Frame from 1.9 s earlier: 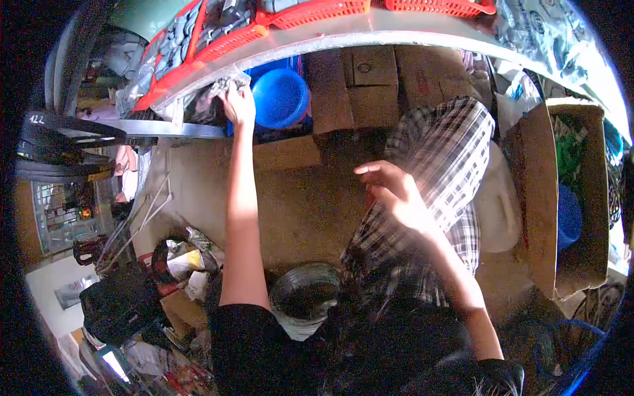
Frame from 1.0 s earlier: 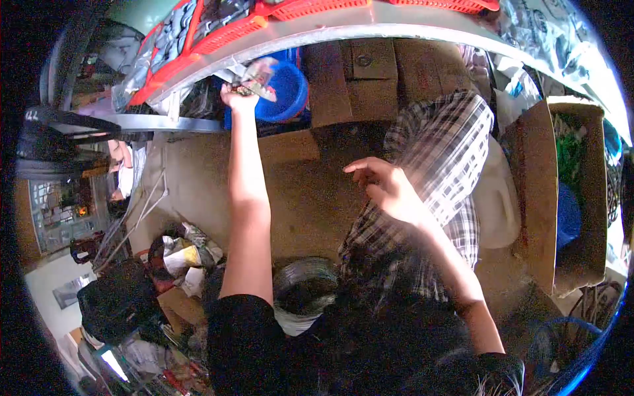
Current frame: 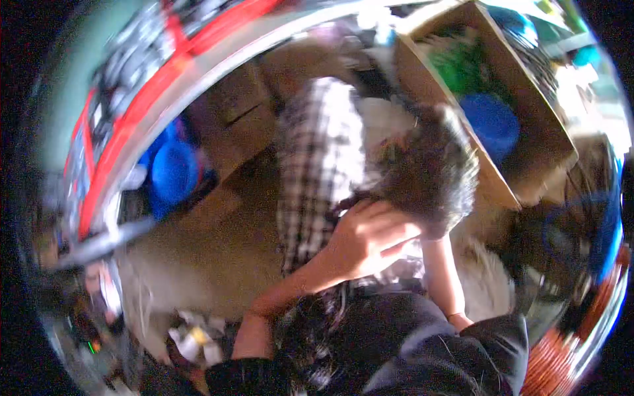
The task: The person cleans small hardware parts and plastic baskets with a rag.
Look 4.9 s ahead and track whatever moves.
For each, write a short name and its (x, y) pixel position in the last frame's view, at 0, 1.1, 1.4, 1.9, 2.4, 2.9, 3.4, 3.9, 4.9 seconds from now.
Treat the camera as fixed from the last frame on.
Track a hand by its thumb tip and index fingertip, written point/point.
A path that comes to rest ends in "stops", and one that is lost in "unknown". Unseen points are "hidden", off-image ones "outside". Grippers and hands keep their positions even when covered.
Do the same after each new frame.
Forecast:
dirty gray and red rag: (428, 170) (509, 222) (499, 140) (389, 142) (398, 120) (299, 176) (317, 120) (358, 159) (519, 161)
round blue plastic basket: (489, 125) (522, 102) (499, 90) (313, 125) (302, 181) (316, 193) (312, 157) (178, 169) (172, 172)
left hand: (403, 239)/(411, 228) (525, 114)/(522, 112) (507, 157)/(491, 131) (295, 173)/(313, 141) (261, 196)/(258, 183) (280, 211)/(270, 180) (277, 189)/(268, 155) (164, 194)/(171, 190) (236, 177)/(218, 178)
right hand: (459, 187)/(441, 163) (529, 233)/(524, 207) (472, 168)/(497, 134) (373, 180)/(380, 136) (401, 129)/(387, 119) (299, 181)/(303, 150) (317, 136)/(325, 91) (368, 157)/(384, 131) (528, 145)/(533, 137)

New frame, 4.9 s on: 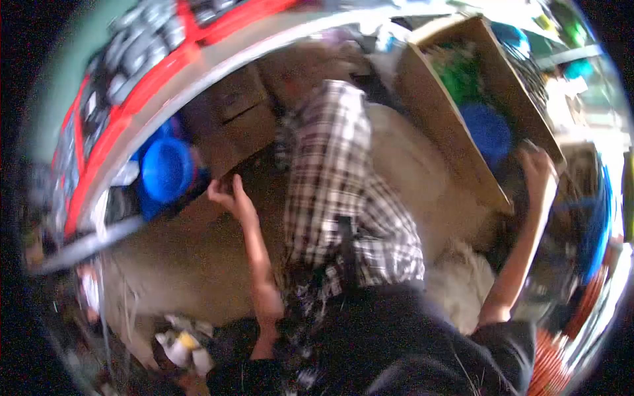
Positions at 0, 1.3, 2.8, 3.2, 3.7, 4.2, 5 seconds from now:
dirty gray and red rag: (515, 168) (396, 197) (326, 124) (289, 202) (426, 157) (509, 163) (479, 147)
round blue plastic basket: (485, 134) (347, 128) (320, 183) (198, 156) (162, 171) (169, 170) (169, 170)
round blue plastic basket: hidden (485, 136) (485, 136) (485, 136) (485, 136) (485, 138) (419, 86)
left hand: (240, 176)/(219, 176) (321, 163)/(326, 140) (301, 186)/(289, 160) (207, 185)/(197, 182) (170, 178)/(155, 179) (189, 180)/(177, 166) (343, 178)/(327, 122)
right hand: (524, 154)/(529, 147) (388, 181)/(385, 164) (323, 151)/(313, 133) (288, 193)/(281, 181) (450, 149)/(448, 133) (511, 152)/(518, 138) (457, 157)/(466, 144)

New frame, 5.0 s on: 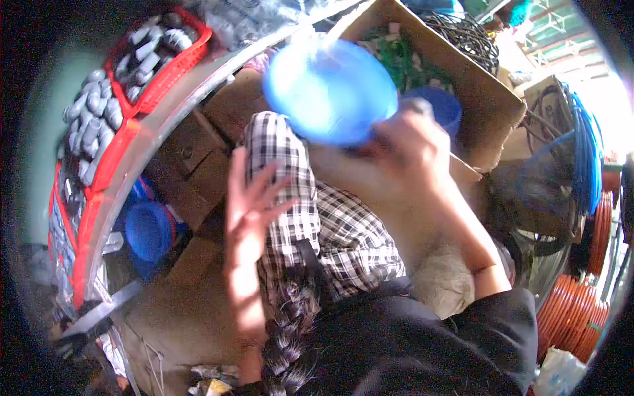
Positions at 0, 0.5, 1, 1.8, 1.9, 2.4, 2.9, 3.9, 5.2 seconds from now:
dirty gray and red rag: (396, 129) (291, 226) (259, 186) (225, 198) (207, 193) (247, 231) (281, 226) (282, 226) (508, 135)
round blue plastic basket: (330, 91) (311, 184) (266, 188) (293, 188) (288, 191) (238, 188) (212, 195) (148, 230) (146, 230)
left hand: (253, 208)/(245, 159) (268, 216)/(252, 178) (225, 195)/(216, 170) (229, 221)/(214, 205) (226, 223)/(215, 208) (207, 225)/(194, 210) (220, 218)/(212, 201) (156, 254)/(156, 256) (171, 241)/(147, 226)
right hand: (375, 148)/(380, 132) (276, 236)/(271, 223) (278, 206)/(277, 174) (240, 227)/(227, 191) (236, 209)/(221, 178) (261, 246)/(252, 218) (288, 233)/(287, 214) (292, 225)/(286, 208) (516, 114)/(514, 101)

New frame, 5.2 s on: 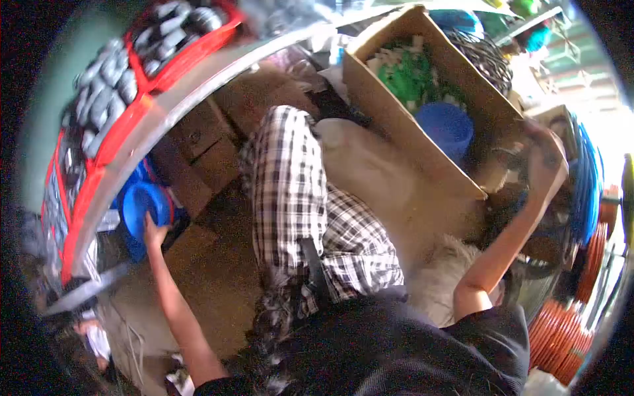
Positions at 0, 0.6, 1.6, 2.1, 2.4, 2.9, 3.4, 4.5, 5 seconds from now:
dirty gray and red rag: (520, 158) (468, 154) (457, 154) (466, 158) (482, 143) (366, 176) (206, 185) (318, 108) (264, 221)
round blue plastic basket: (445, 130) (446, 119) (444, 123) (439, 120) (460, 75) (254, 158) (245, 227) (270, 185) (288, 209)
left hand: (168, 226)/(145, 208) (171, 210)/(150, 195) (202, 201)/(183, 177) (196, 207)/(178, 187) (210, 212)/(189, 187) (187, 197)/(206, 164) (255, 223)/(225, 198) (203, 227)/(215, 221) (240, 225)/(232, 184)
right hand: (530, 139)/(530, 126) (466, 133)/(462, 129) (453, 148)/(453, 146) (454, 126)/(457, 125) (472, 102)/(477, 94) (376, 128)/(367, 112) (205, 223)/(199, 157) (324, 122)/(307, 108) (273, 227)/(257, 195)

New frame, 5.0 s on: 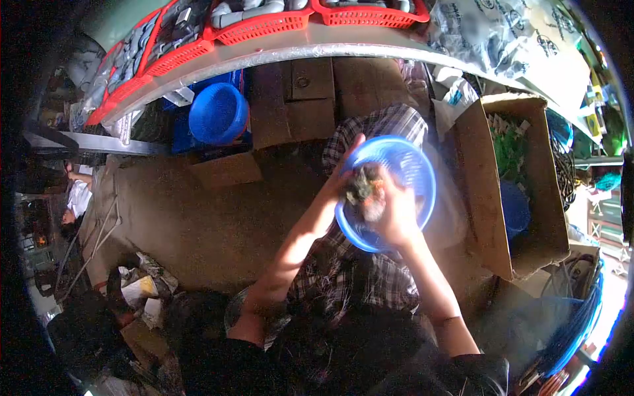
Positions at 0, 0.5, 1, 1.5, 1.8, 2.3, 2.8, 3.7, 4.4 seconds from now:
dirty gray and red rag: (365, 190) (360, 203) (349, 179) (389, 185) (454, 161) (518, 246) (537, 239) (549, 241) (540, 226)
round blue plastic basket: (386, 193) (389, 182) (395, 184) (405, 188) (339, 139) (219, 113) stops
left hand: (361, 179)/(358, 142) (346, 171)/(358, 153) (351, 191)/(361, 168) (363, 178)/(367, 154) (284, 150)/(285, 138) (198, 118)/(185, 123) (235, 116)/(219, 107) (257, 112)/(252, 98) (259, 134)/(258, 122)
right hand: (366, 200)/(375, 165) (370, 210)/(366, 183) (360, 178)/(363, 156) (390, 195)/(406, 168) (451, 167)/(441, 151) (533, 242)/(527, 231) (540, 230)/(543, 223) (527, 226)/(526, 224) (516, 220)/(517, 220)

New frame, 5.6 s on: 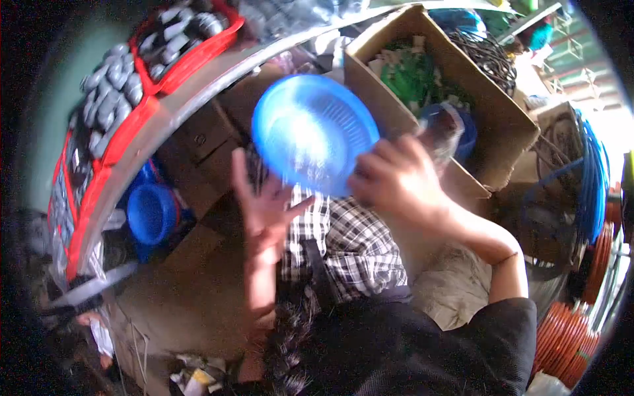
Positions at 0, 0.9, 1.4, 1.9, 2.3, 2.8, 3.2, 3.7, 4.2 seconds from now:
dirty gray and red rag: (438, 139) (261, 159) (253, 166) (293, 94) (315, 150) (277, 142) (292, 214) (221, 193) (347, 141)
round blue plastic basket: (315, 135) (273, 175) (270, 171) (282, 177) (284, 178) (266, 185) (230, 156) (233, 154) (290, 153)
left hand: (272, 220)/(243, 161) (239, 204)/(229, 188) (237, 206)/(230, 189) (267, 209)/(240, 184) (252, 202)/(240, 188) (230, 203)/(214, 171) (195, 196)/(179, 190) (197, 211)/(187, 196) (252, 169)/(247, 160)
right hand: (369, 187)/(366, 178) (267, 162)/(262, 132) (244, 187)/(261, 148) (286, 106)/(300, 70) (325, 161)/(336, 133) (275, 145)/(271, 109) (287, 228)/(294, 184) (230, 218)/(229, 178) (313, 178)/(337, 145)

